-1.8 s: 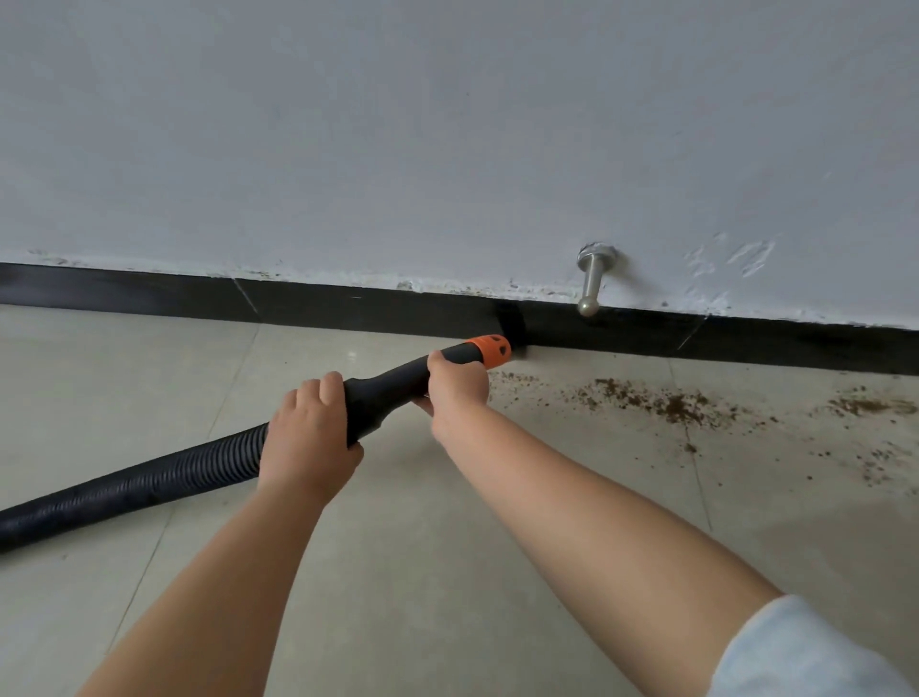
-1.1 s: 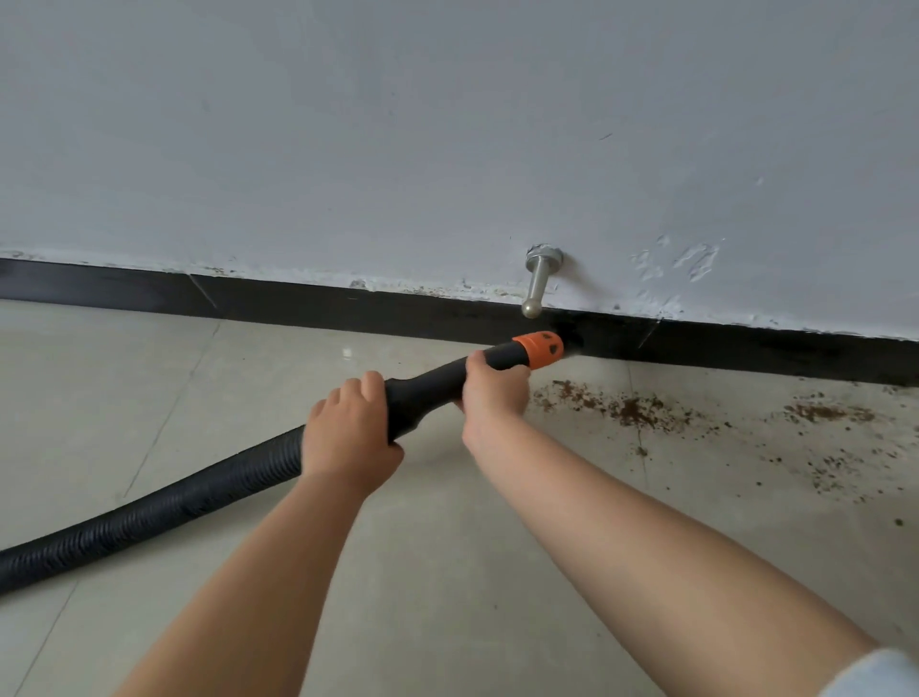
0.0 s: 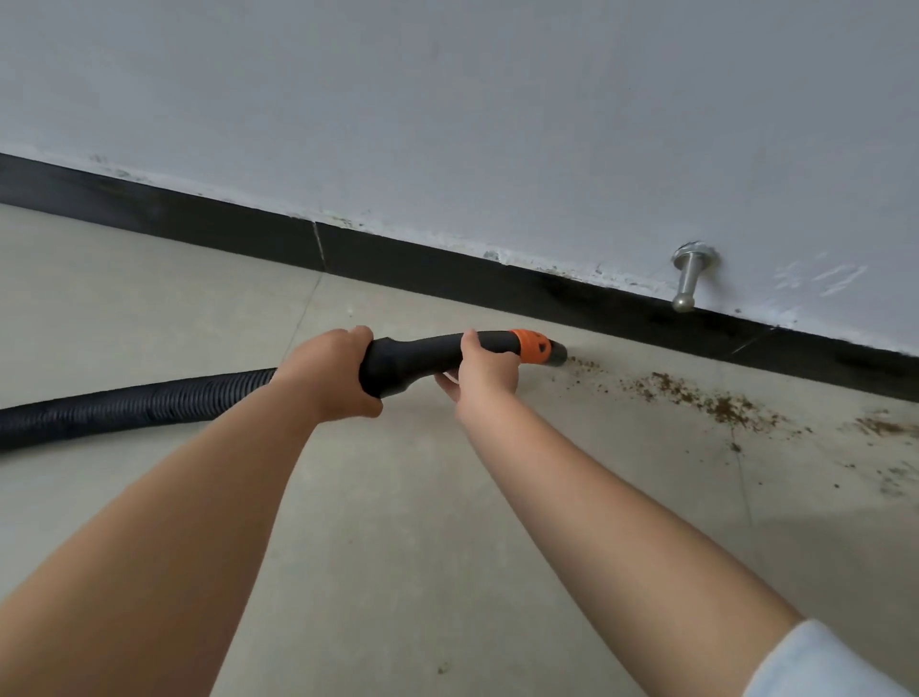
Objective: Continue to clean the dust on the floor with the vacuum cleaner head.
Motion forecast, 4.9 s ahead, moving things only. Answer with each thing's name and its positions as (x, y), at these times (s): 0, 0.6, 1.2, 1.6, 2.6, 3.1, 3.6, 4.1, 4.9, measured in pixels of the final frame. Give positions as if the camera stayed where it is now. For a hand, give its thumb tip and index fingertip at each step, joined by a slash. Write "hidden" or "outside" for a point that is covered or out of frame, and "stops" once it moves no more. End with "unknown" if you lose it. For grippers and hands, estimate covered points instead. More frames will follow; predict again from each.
black vacuum hose with orange-collared nozzle: (405, 361) (488, 363) (594, 394) (692, 423) (512, 374) (363, 389) (459, 383) (614, 392) (715, 401)
left hand: (376, 397)/(367, 359) (464, 397)/(451, 361) (578, 428)/(567, 390) (681, 457)/(669, 417) (482, 402)/(474, 366) (330, 429)/(318, 384) (432, 409)/(425, 370) (593, 408)/(586, 367) (700, 425)/(692, 388)
right hand: (462, 337)/(490, 351) (538, 339)/(553, 352) (643, 369)/(673, 383) (748, 396)/(767, 405) (571, 349)/(600, 341) (412, 358)/(452, 337) (507, 356)/(544, 344) (658, 374)/(682, 365) (763, 376)/(781, 367)

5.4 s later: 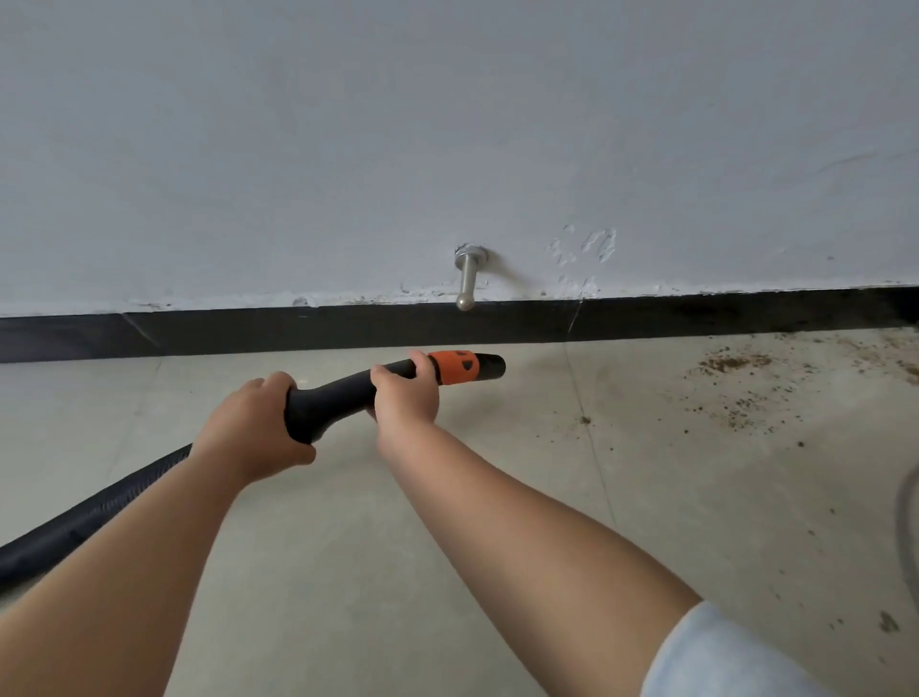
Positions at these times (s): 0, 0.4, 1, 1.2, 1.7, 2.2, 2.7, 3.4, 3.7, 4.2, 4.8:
black vacuum hose with orange-collared nozzle: (327, 404) (204, 449) (443, 433) (488, 432) (364, 452) (589, 456) (386, 435) (225, 435) (261, 434) outside (223, 417)
left hand: (308, 442)/(294, 403) (179, 494)/(174, 448) (421, 464)/(403, 425) (470, 459)/(453, 420) (341, 488)/(338, 449) (571, 482)/(552, 438) (375, 466)/(355, 434) (211, 474)/(177, 445) (244, 470)/(209, 443) outside (199, 458)/(177, 422)
right hand: (371, 372)/(408, 349) (260, 415)/(305, 387) (482, 406)/(508, 385) (527, 405)/(554, 386) (415, 426)/(455, 406) (629, 424)/(649, 407) (435, 399)/(464, 368) (277, 388)/(307, 356) (300, 383)/(330, 352) outside/(36, 412) (278, 380)/(319, 355)

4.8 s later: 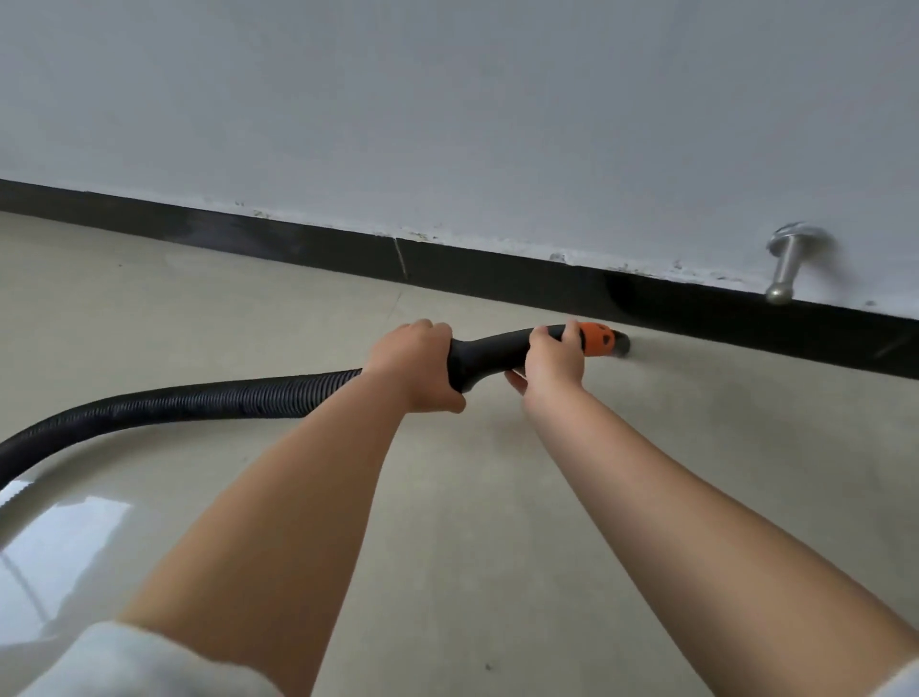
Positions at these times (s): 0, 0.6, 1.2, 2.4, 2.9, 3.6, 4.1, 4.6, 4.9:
black vacuum hose with orange-collared nozzle: (482, 356) (914, 457) outside outside outside outside outside outside (860, 458)
left hand: (462, 390)/(446, 351) (905, 491)/(882, 445) outside outside outside outside outside (895, 485)/(895, 443) (836, 486)/(835, 440)
right hand: (538, 334)/(574, 318) outside outside outside outside outside outside outside outside

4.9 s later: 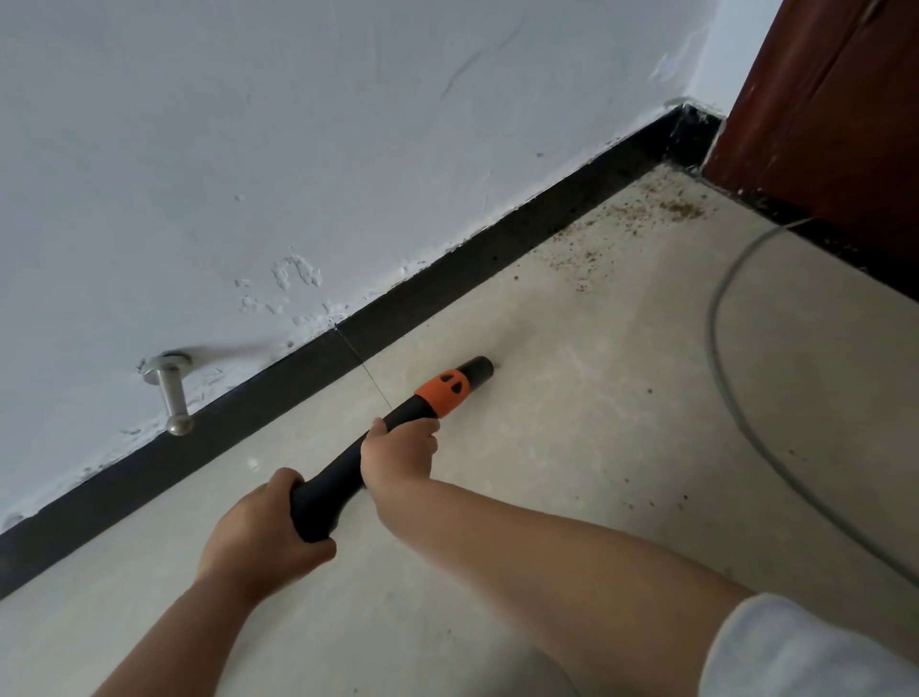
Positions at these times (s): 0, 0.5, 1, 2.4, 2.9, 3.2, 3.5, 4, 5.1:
black vacuum hose with orange-collared nozzle: (327, 492) (438, 395) (336, 431) (476, 322) (533, 276) (554, 252) (592, 228) (618, 211) (451, 317)
left hand: (328, 529)/(307, 492) (438, 433)/(407, 409) (341, 470)/(316, 444) (471, 348)/(442, 330) (533, 297)/(508, 278) (559, 277)/(531, 255) (596, 254)/(572, 231) (620, 240)/(598, 216) (450, 353)/(431, 326)
right hand: (381, 416)/(432, 414) (462, 335)/(487, 339) (369, 375)/(420, 353) (497, 283)/(505, 289) (559, 232)/(565, 242) (579, 212)/(585, 222) (613, 190)/(618, 201) (638, 174)/(642, 184) (478, 272)/(511, 274)

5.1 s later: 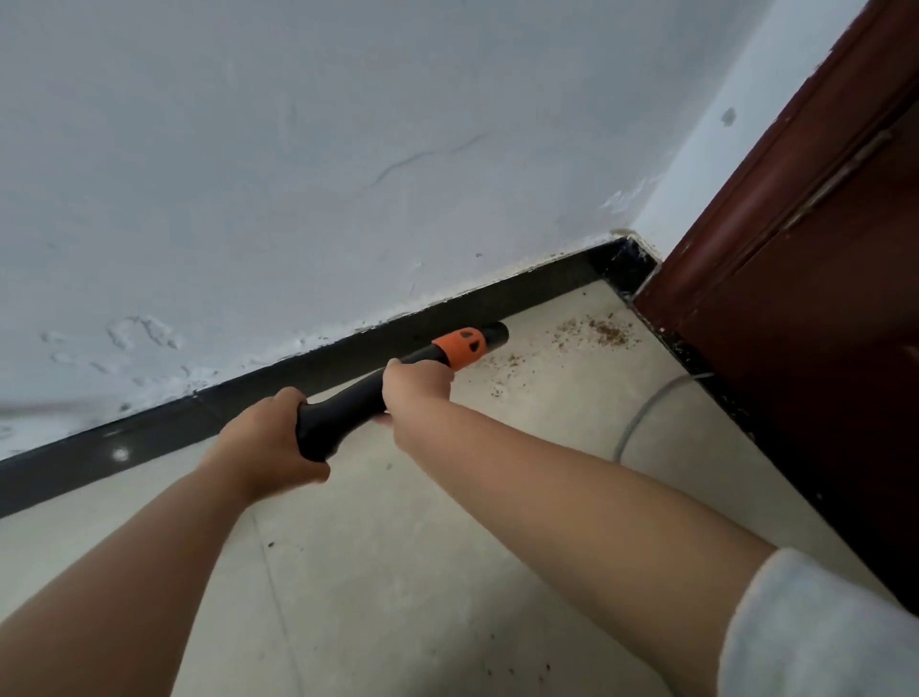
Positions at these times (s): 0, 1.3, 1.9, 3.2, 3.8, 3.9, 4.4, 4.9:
black vacuum hose with orange-collared nozzle: (339, 414) (501, 336) (497, 331) (320, 435) (492, 375) (508, 365) (555, 342) (572, 357)
left hand: (324, 461)/(311, 421) (496, 371)/(475, 342) (486, 368)/(473, 335) (294, 491)/(286, 441) (483, 421)/(461, 392) (499, 410)/(477, 383) (551, 381)/(528, 358) (566, 394)/(548, 363)
right hand: (382, 369)/(422, 372) (532, 298)/(539, 309) (534, 292)/(551, 305) (361, 396)/(389, 395) (520, 334)/(530, 347) (534, 325)/(541, 338) (581, 304)/(583, 313) (606, 320)/(608, 332)

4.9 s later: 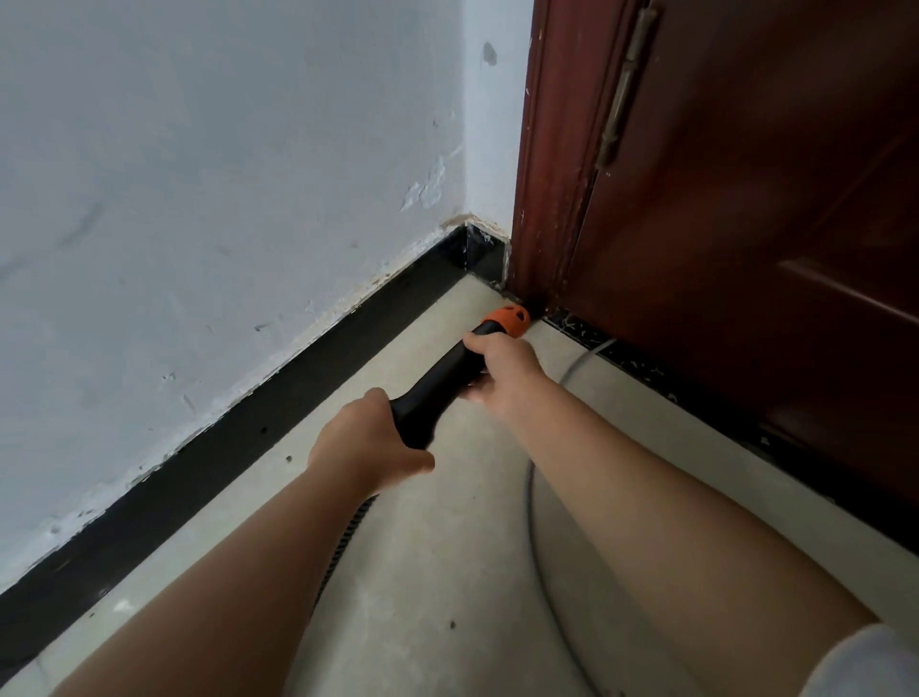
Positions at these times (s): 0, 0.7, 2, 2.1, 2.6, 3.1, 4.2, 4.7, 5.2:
black vacuum hose with orange-collared nozzle: (427, 401) (304, 454) (252, 602) (258, 598) outside outside outside outside (167, 659)
left hand: (425, 455)/(394, 424) (301, 515)/(273, 470) (237, 694)/(208, 645) (240, 687)/(215, 637) outside outside outside outside outside
right hand: (452, 341)/(471, 346) (345, 376)/(383, 370) (280, 514)/(327, 500) (284, 512)/(334, 497) outside outside outside outside (190, 581)/(242, 548)

